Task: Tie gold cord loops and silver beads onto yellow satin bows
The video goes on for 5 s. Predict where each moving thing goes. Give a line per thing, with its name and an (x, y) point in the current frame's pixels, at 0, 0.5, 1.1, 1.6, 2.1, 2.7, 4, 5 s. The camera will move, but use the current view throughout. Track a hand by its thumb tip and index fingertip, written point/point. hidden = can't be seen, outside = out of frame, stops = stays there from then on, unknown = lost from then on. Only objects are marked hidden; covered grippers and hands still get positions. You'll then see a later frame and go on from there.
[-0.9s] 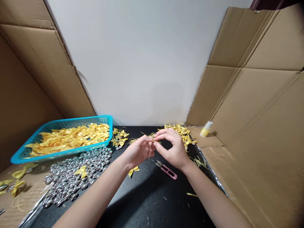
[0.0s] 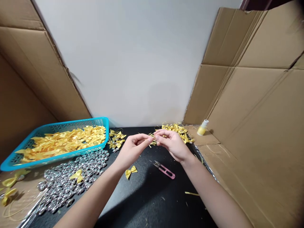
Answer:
left hand: (155, 139)/(155, 143) (153, 147)/(150, 153) (156, 142)/(152, 147) (156, 141)/(154, 146) (154, 140)/(153, 144) (153, 141)/(151, 147) (154, 141)/(153, 144) (155, 142)/(151, 148)
right hand: (155, 137)/(156, 139) (156, 137)/(157, 139) (153, 140)/(154, 142) (155, 140)/(154, 133) (155, 142)/(156, 132) (157, 139)/(158, 135) (155, 138)/(156, 138) (157, 142)/(160, 135)

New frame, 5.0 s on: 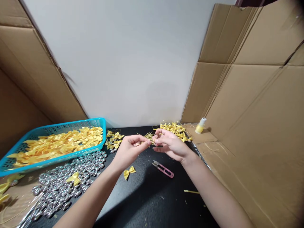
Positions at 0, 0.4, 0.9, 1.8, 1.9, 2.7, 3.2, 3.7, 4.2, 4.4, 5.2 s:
pink thread snips: (163, 169) (163, 169) (163, 169) (163, 169) (163, 169) (163, 169) (162, 167) (162, 165) (156, 168) (154, 170) (154, 170)
thin gold cord: (152, 141) (150, 143) (146, 140) (150, 143) (151, 147) (155, 152) (153, 168) stops
left hand: (153, 141)/(149, 148) (149, 142)/(145, 148) (146, 141)/(142, 146) (146, 144)/(141, 150) (149, 151)/(149, 148) (158, 151)/(151, 159) (152, 167)/(151, 175) (150, 166)/(151, 175) (150, 166)/(151, 176) (150, 166)/(151, 176) (150, 168)/(151, 178)
right hand: (154, 142)/(157, 134) (156, 143)/(158, 135) (156, 139)/(157, 131) (159, 140)/(160, 138) (160, 140)/(158, 141) (159, 150)/(156, 150) (161, 168)/(163, 162) (164, 164)/(165, 167) (158, 169)/(152, 176) (156, 172)/(151, 177) (156, 173)/(154, 181)

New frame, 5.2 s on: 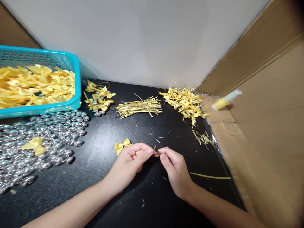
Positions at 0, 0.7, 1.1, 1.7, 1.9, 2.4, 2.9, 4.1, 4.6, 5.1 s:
pink thread snips: (159, 154) (173, 151) (172, 139) (169, 123) (169, 119) (174, 122) stops
yellow satin bow: (123, 146) (123, 146) (123, 146) (123, 146) (123, 146) (123, 146) (123, 146) (123, 146) (153, 136) (149, 135)
thin gold cord: (154, 148) (156, 156) (136, 155) (135, 166) (134, 167) hidden outside (200, 185) (172, 152) (157, 136)
left hand: (154, 149)/(152, 158) (156, 156)/(153, 164) (161, 202)/(152, 204) (166, 206)/(150, 194) (165, 205)/(151, 191) unknown
right hand: (160, 154)/(156, 161) (174, 146)/(163, 153) unknown

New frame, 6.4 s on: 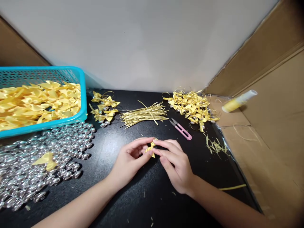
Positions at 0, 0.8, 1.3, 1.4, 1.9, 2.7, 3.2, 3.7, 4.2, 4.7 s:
pink thread snips: (181, 129) (181, 129) (180, 128) (180, 128) (179, 125) (164, 147) (172, 130) (167, 128) stops
yellow satin bow: (152, 149) (152, 146) (151, 148) (152, 148) (151, 149) (151, 148) (151, 148) (141, 137) (141, 139) (142, 141)
thin gold cord: hidden (171, 163) (169, 163) (169, 163) (169, 163) (169, 163) (169, 163) (169, 163) (176, 179) (175, 174)
left hand: (154, 152)/(155, 141) (154, 152)/(154, 138) (154, 153)/(156, 142) (154, 153)/(156, 142) (155, 153)/(156, 142) (155, 153)/(156, 140) (153, 151)/(156, 141) (144, 139)/(141, 129) (145, 141)/(144, 131) (146, 142)/(145, 133)
right hand: (163, 156)/(151, 151) (171, 145)/(161, 138) (175, 134)/(179, 126) (179, 132)/(183, 127) (179, 131)/(178, 128) (166, 147)/(169, 149) (172, 132)/(172, 130) (159, 149)/(160, 147) (161, 147)/(160, 150) (163, 148)/(165, 150)

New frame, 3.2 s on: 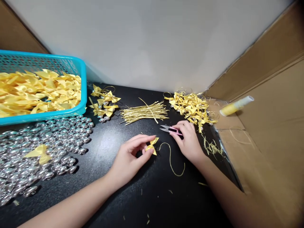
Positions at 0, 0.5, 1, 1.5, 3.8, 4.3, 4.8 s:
yellow satin bow: (152, 146) (141, 134) (142, 136) (143, 137) hidden hidden hidden
thin gold cord: (171, 161) (171, 161) (177, 176) (174, 172) hidden hidden outside
left hand: (152, 149)/(156, 139) (145, 137)/(142, 127) (145, 139)/(144, 129) (146, 140)/(145, 131) unknown
right hand: (172, 132)/(171, 130) (158, 148)/(159, 146) (160, 146)/(159, 148) (162, 146)/(164, 149) (210, 187)/(212, 189) (171, 131)/(169, 133) unknown

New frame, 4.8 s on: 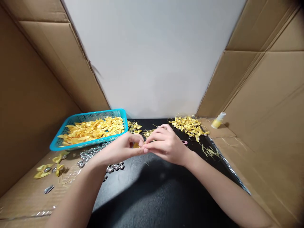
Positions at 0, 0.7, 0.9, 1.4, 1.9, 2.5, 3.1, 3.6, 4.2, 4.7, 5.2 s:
yellow satin bow: (136, 145) (134, 144) (135, 146) (129, 133) (131, 136) (134, 140) (147, 139) (167, 147) (166, 150) (167, 152) (167, 152)
thin gold cord: (147, 163) (147, 163) hidden hidden hidden hidden (171, 145) (179, 145) (184, 146) stops
left hand: (151, 149)/(141, 155) (146, 145)/(141, 150) (147, 147)/(143, 152) (142, 134)/(136, 141) (125, 128)/(119, 135) (146, 141)/(141, 146) (155, 140)/(158, 144) (170, 148)/(164, 139) (169, 151)/(164, 151) (167, 151)/(164, 153) (167, 153)/(164, 155)
right hand: (146, 148)/(145, 150) (181, 144)/(179, 143) (163, 150)/(159, 134) (154, 156)/(150, 157) (168, 152)/(161, 151) (164, 138)/(162, 134) (175, 128)/(173, 130) (181, 138)/(184, 147) (171, 152)/(176, 161) (170, 154)/(175, 163) (171, 155)/(177, 163)

